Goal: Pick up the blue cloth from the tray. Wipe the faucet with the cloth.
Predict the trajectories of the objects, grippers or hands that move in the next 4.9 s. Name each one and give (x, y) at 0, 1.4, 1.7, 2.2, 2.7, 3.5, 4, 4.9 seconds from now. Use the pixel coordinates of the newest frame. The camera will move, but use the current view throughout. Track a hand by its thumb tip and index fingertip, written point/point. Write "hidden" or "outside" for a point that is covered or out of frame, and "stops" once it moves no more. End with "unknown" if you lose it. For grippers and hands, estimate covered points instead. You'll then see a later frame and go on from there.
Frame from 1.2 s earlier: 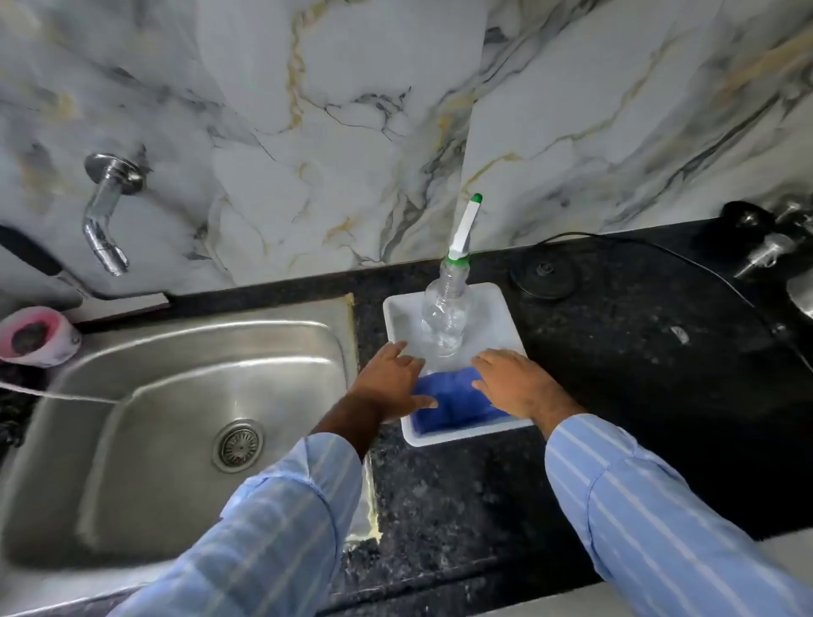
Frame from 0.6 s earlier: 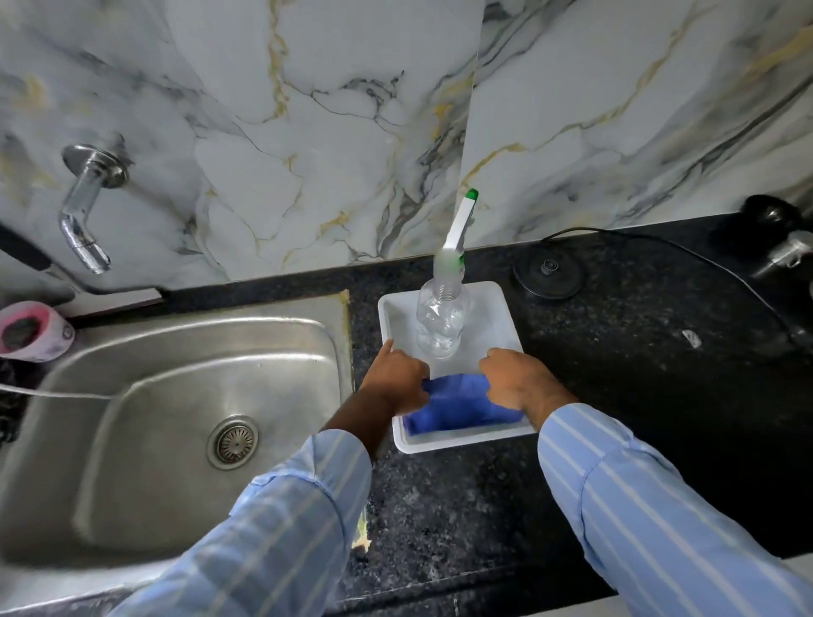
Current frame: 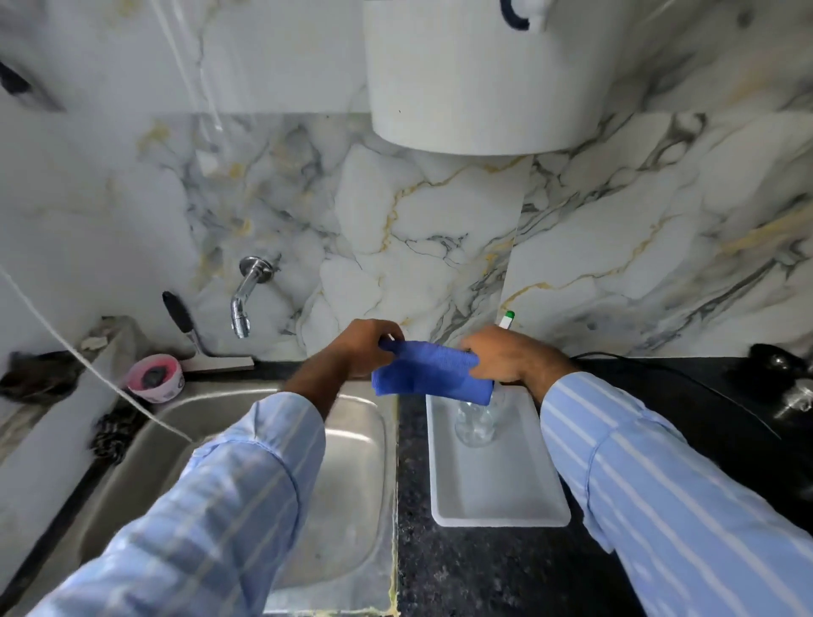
blue cloth: (432, 371) (270, 270) (275, 277) (269, 272) (257, 267) (252, 304) (255, 303) (251, 296)
left hand: (387, 355)/(399, 345) (273, 270)/(246, 288) (266, 276)/(263, 287) (269, 285)/(267, 290) (260, 264)/(266, 276) (251, 307)/(239, 307) (248, 301)/(240, 306) (249, 296)/(248, 295)
right hand: (480, 367)/(475, 370) (284, 229)/(295, 225) (277, 195)/(262, 159) stops

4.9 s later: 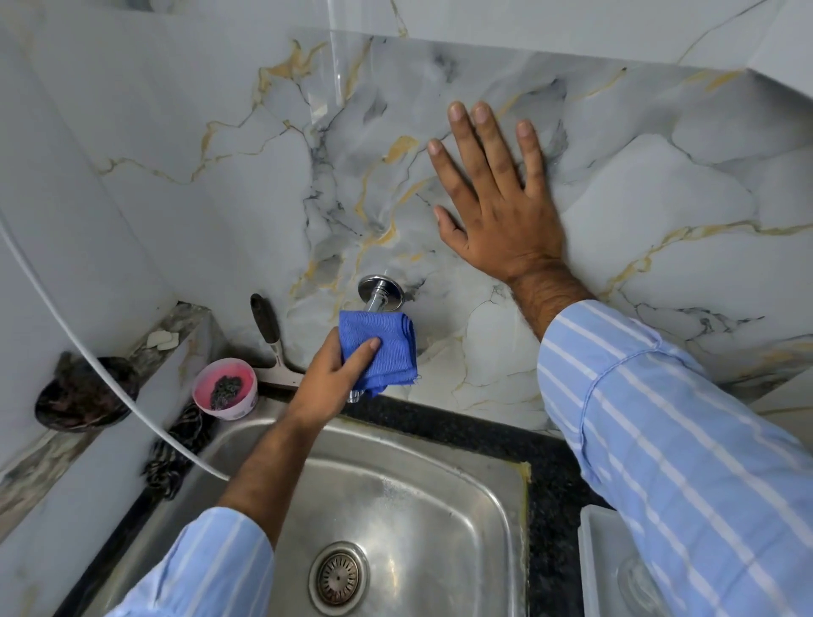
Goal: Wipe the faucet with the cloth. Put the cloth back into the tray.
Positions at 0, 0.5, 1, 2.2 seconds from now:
blue cloth: (379, 349) (375, 388) (360, 432) (593, 573)
left hand: (374, 346)/(371, 340) (374, 394)/(353, 367) (360, 425)/(329, 409) (559, 580)/(540, 546)
right hand: (446, 196)/(447, 130) (446, 195)/(449, 129) (453, 212)/(446, 133) (668, 575)/(655, 557)

